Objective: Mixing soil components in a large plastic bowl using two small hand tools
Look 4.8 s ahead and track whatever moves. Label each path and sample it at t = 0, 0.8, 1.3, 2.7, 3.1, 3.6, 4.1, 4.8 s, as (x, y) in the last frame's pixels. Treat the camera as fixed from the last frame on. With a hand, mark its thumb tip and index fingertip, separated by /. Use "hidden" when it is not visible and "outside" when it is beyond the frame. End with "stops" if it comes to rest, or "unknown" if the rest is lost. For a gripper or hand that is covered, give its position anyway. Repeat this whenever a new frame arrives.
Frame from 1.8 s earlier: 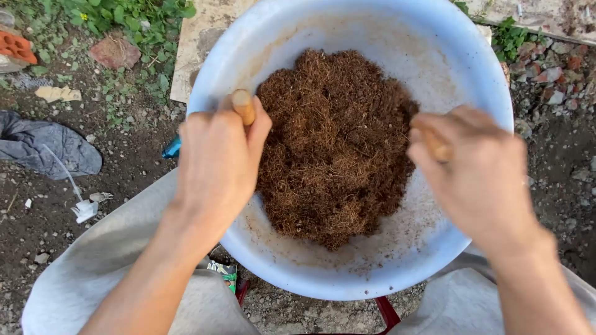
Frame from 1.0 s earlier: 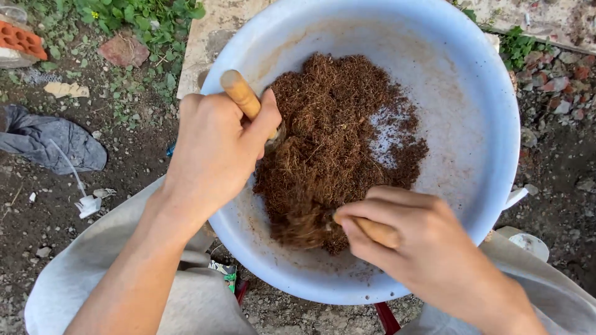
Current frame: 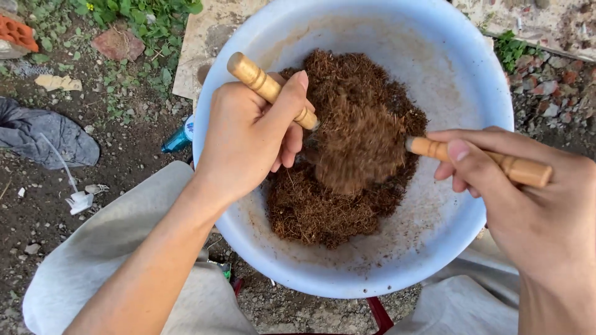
small trowel with yellowish wooden handle: (287, 103) (247, 96) (296, 113) (269, 98) (265, 100) (278, 99) (302, 138) (277, 117)
small garden tool with orange-brown wooden handle: (445, 152) (407, 146) (386, 134) (415, 145) (347, 116) (342, 258) (411, 123) (342, 245)
brown coconut coir soil mix: (343, 149) (337, 145) (339, 151) (343, 150) (332, 158) (346, 159) stops
left hand: (303, 83)/(304, 127) (261, 75)/(258, 119) (312, 104)/(303, 144) (291, 79)/(289, 115) (283, 96)/(272, 134) (301, 86)/(279, 116) (322, 138)/(309, 168) (292, 106)/(271, 131)
right hand: (458, 149)/(443, 137) (409, 155)/(401, 136) (380, 136)/(375, 126) (415, 152)/(407, 135) (345, 117)/(339, 100) (339, 266)/(331, 249) (404, 127)/(398, 103) (342, 265)/(341, 250)

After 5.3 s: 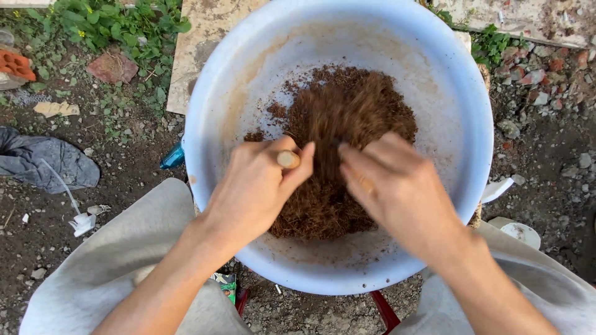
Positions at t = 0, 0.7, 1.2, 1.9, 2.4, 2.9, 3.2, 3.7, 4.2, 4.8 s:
small trowel with yellowish wooden handle: (290, 160) (285, 164) (252, 137) (297, 142) (262, 138) (254, 134) (261, 174) (285, 206) (299, 202) (298, 204)
small garden tool with orange-brown wooden handle: (356, 171) (350, 202) (328, 182) (372, 162) (372, 208) (378, 128) (378, 160) (342, 191) (351, 175) (357, 178)
brown coconut coir soil mix: (333, 152) (333, 156) (331, 149) (338, 153) (336, 149) (316, 149) (316, 158) (310, 153) (310, 153) (317, 157)
left hand: (307, 155)/(292, 182) (300, 168)/(284, 202) (276, 119)/(265, 158) (314, 139)/(299, 172) (272, 136)/(264, 162) (269, 127)/(267, 147) (269, 169)/(270, 161) (291, 209)/(289, 193) (306, 205)/(298, 192) (305, 200)/(299, 203)
right hand: (349, 166)/(345, 153) (342, 203)/(338, 186) (338, 192)/(328, 177) (382, 159)/(362, 163) (364, 215)/(357, 213) (381, 131)/(376, 115) (374, 161)/(371, 149) (335, 192)/(333, 188) (359, 176)/(353, 170) (354, 172)/(354, 186)

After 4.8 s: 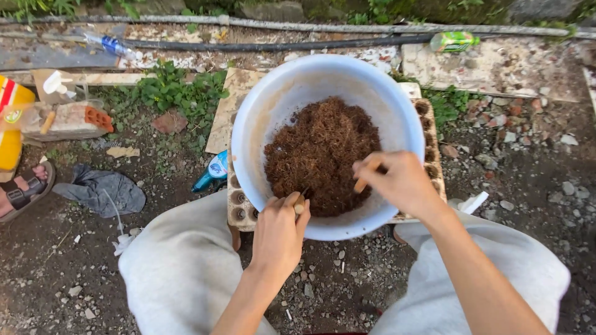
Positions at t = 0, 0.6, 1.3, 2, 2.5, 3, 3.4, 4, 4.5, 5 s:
small trowel with yellowish wooden handle: (300, 205) (280, 156) (250, 125) (275, 135) (285, 137) (288, 132) (289, 127) (273, 123) (249, 103) (272, 119)
small garden tool with orange-brown wooden handle: (363, 180) (372, 163) (335, 218) (378, 183) (352, 176) (343, 193) (333, 197) (399, 158) (386, 132) (331, 233)
brown coconut coir soil mix: (321, 156) (330, 160) (333, 147) (337, 148) (335, 147) (334, 150) (328, 151) (329, 149) (324, 157) (327, 157)
left hand: (307, 201)/(300, 204) (295, 153)/(291, 163) (266, 122)/(251, 136) (284, 130)/(270, 151) (295, 136)/(273, 152) (297, 136)/(273, 154) (295, 132)/(272, 148) (280, 132)/(261, 148) (267, 101)/(265, 98) (292, 119)/(281, 135)
right hand: (360, 172)/(359, 187) (366, 166)/(365, 154) (325, 210)/(331, 225) (372, 172)/(385, 180) (347, 153)/(366, 193) (332, 174)/(353, 208) (319, 180)/(342, 211) (389, 150)/(394, 151) (374, 125)/(375, 119) (314, 231)/(334, 247)

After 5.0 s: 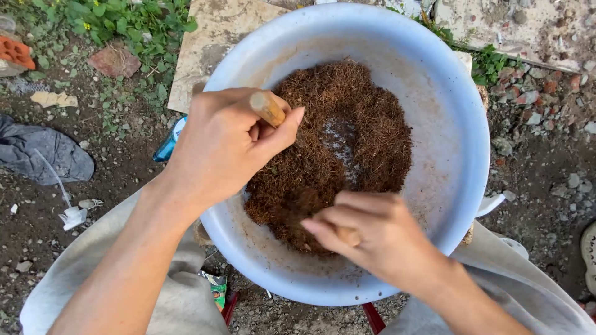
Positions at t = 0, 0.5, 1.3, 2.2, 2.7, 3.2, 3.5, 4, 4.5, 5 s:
small trowel with yellowish wooden handle: (275, 115) (261, 133) (276, 137) (287, 144) (246, 105) (289, 130) (276, 121) (241, 94) (268, 132) (293, 159)
small garden tool with orange-brown wooden handle: (328, 228) (386, 148) (397, 174) (408, 172) (424, 136) (375, 160) (430, 153) (448, 149) (388, 129) (400, 180)
left hand: (294, 116)/(283, 131) (263, 124)/(238, 162) (292, 131)/(287, 145) (298, 139)/(292, 166) (263, 94)/(264, 115) (300, 136)/(294, 160) (285, 108)/(291, 134) (249, 80)/(261, 98) (278, 132)/(266, 160) (306, 166)/(294, 188)
right hand: (311, 225)/(330, 241) (379, 131)/(385, 138) (405, 139)/(408, 195) (433, 142)/(412, 170) (419, 124)/(421, 119) (389, 133)/(389, 189) (467, 125)/(435, 151) (481, 123)/(458, 139) (377, 127)/(386, 126) (417, 154)/(430, 225)

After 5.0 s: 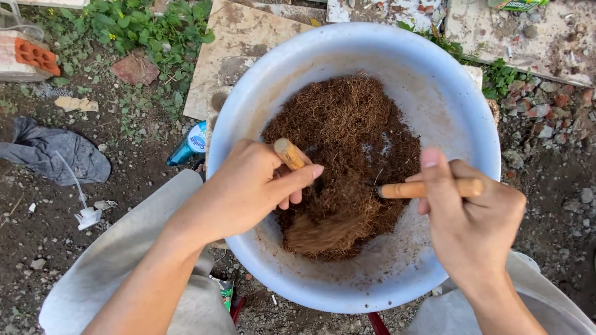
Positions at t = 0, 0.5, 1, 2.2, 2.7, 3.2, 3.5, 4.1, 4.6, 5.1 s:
small trowel with yellowish wooden handle: (302, 167) (295, 169) (281, 148) (298, 144) (263, 127) (309, 165) (291, 141) (311, 171) (290, 140) (262, 109)
small garden tool with orange-brown wooden handle: (408, 190) (391, 192) (413, 173) (406, 165) (444, 161) (374, 194) (411, 169) (377, 202) (422, 169) (461, 158)
brown coconut coir soil mix: (340, 166) (334, 163) (343, 161) (343, 158) (342, 161) (340, 165) (343, 162) (336, 160) (349, 154) (350, 154)
left hand: (315, 174)/(303, 195) (302, 182)/(288, 212) (295, 142)/(296, 171) (306, 127)/(304, 164) (275, 122)/(262, 154) (314, 178)/(300, 198) (302, 133)/(303, 160) (317, 187)/(303, 204) (301, 129)/(300, 154) (255, 87)/(284, 108)
right hand: (425, 164)/(438, 236) (388, 165)/(392, 202) (444, 146)/(436, 194) (430, 122)/(412, 174) (469, 121)/(456, 188) (376, 168)/(374, 209) (435, 138)/(417, 177) (372, 175)/(374, 210) (448, 143)/(423, 193) (515, 139)/(469, 164)

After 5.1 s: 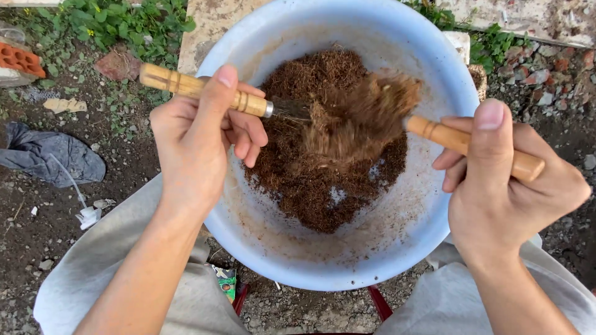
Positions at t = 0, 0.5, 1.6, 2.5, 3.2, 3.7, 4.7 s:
small trowel with yellowish wooden handle: (235, 99) (250, 106) (233, 103) (269, 140) (250, 106) (271, 129) (247, 134)
small garden tool with orange-brown wooden handle: (443, 136) (389, 139) (421, 130) (402, 148) (396, 109) (380, 145) (408, 152)
left hand: (223, 76)/(259, 97) (264, 105)/(262, 130) (228, 78)/(254, 97) (283, 136)/(278, 172) (263, 106)/(262, 122) (283, 123)/(286, 151) (258, 121)/(255, 156)
right hand: (494, 111)/(452, 142) (385, 114)/(387, 149) (460, 89)/(437, 128) (434, 108)/(415, 141) (385, 97)/(385, 100) (410, 111)/(389, 138) (416, 126)/(411, 153)

